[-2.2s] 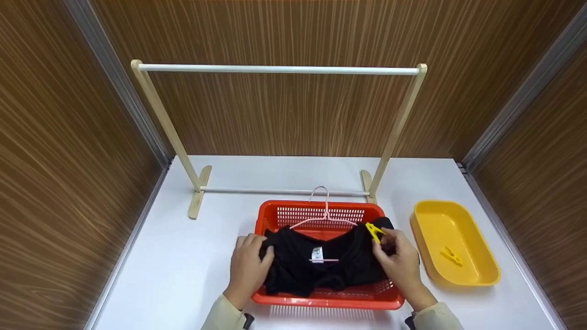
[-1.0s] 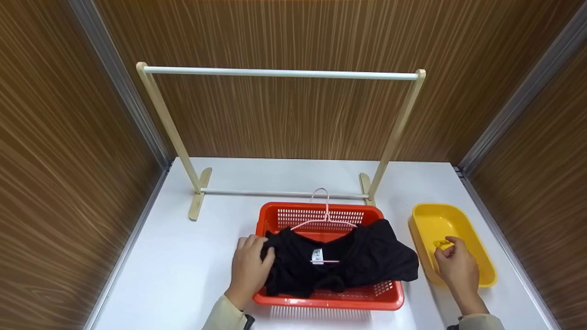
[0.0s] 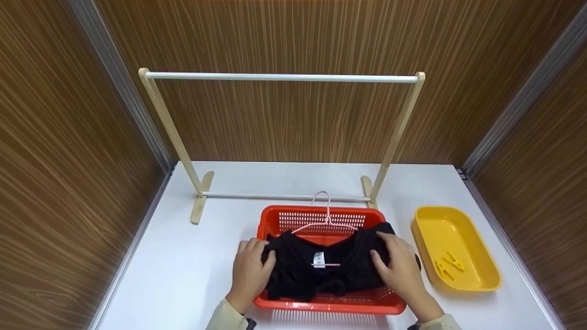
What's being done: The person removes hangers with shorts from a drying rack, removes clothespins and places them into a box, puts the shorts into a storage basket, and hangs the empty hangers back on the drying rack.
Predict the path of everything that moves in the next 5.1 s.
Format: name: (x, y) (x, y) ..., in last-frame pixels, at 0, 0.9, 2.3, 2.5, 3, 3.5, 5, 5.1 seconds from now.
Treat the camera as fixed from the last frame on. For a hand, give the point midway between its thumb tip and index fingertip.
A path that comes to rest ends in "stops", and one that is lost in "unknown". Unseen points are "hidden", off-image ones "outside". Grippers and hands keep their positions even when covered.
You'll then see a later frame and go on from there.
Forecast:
pink wire hanger: (327, 235) (327, 235) (327, 235) (327, 235) (327, 235) (330, 234) (336, 249) (336, 249)
left hand: (278, 245) (278, 245) (278, 245) (278, 245) (278, 245) (280, 245) (318, 243) (317, 243)

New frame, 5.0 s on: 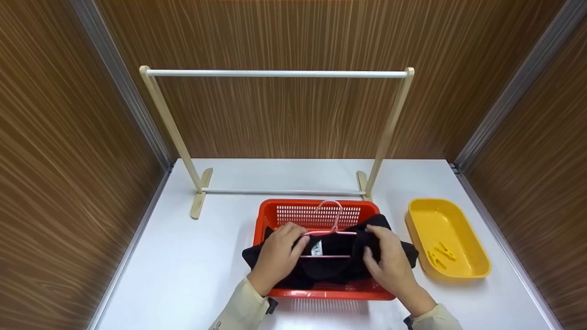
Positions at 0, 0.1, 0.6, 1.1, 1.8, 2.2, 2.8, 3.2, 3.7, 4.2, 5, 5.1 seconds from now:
pink wire hanger: (332, 238) (332, 238) (332, 238) (331, 236) (325, 234) (315, 227) (304, 208) (308, 218) (309, 225) stops
left hand: (314, 233) (314, 233) (322, 231) (321, 231) (312, 229) (301, 222) (288, 214) (294, 217) (294, 222) stops
right hand: (371, 235) (366, 237) (356, 241) (374, 242) (404, 243) (410, 244) (405, 244) (392, 246) (376, 247) (363, 259) (391, 236) (393, 230)

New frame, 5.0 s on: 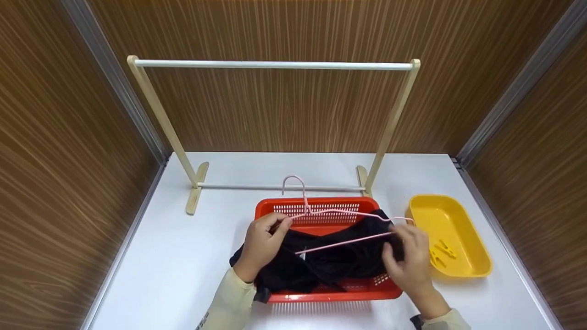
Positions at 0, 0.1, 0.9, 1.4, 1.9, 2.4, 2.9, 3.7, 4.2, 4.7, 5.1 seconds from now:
pink wire hanger: (311, 224) (311, 224) (318, 230) (318, 234) (318, 232) (318, 230) (318, 229) stops
left hand: (296, 220) (296, 220) (303, 225) (300, 226) (271, 229) (271, 243) (271, 243) (269, 237) stops
right hand: (392, 235) (394, 230) (385, 232) (381, 238) (381, 238) (383, 238) (383, 237) (379, 231) stops

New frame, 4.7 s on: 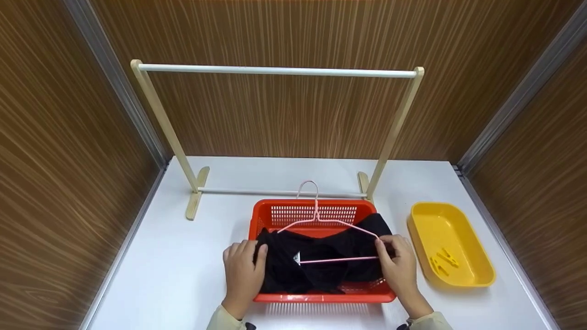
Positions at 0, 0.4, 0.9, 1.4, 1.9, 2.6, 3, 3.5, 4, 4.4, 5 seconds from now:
pink wire hanger: (317, 231) (317, 232) (318, 231) (320, 231) (329, 228) (346, 228) (373, 226) (394, 217) (338, 215) (324, 222) (327, 222)
right hand: (382, 239) (383, 240) (383, 239) (387, 238) (397, 238) (418, 238) (444, 242) (452, 241) (398, 234) (387, 237) (389, 237)

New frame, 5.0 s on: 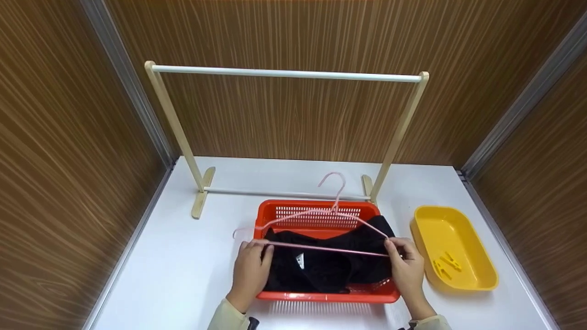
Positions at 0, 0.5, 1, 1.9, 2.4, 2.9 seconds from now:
pink wire hanger: (331, 223) (352, 185) (372, 133) (360, 129) (374, 127) (373, 124)
right hand: (393, 239) (411, 219) (428, 174) (416, 166) (431, 197) (382, 240)

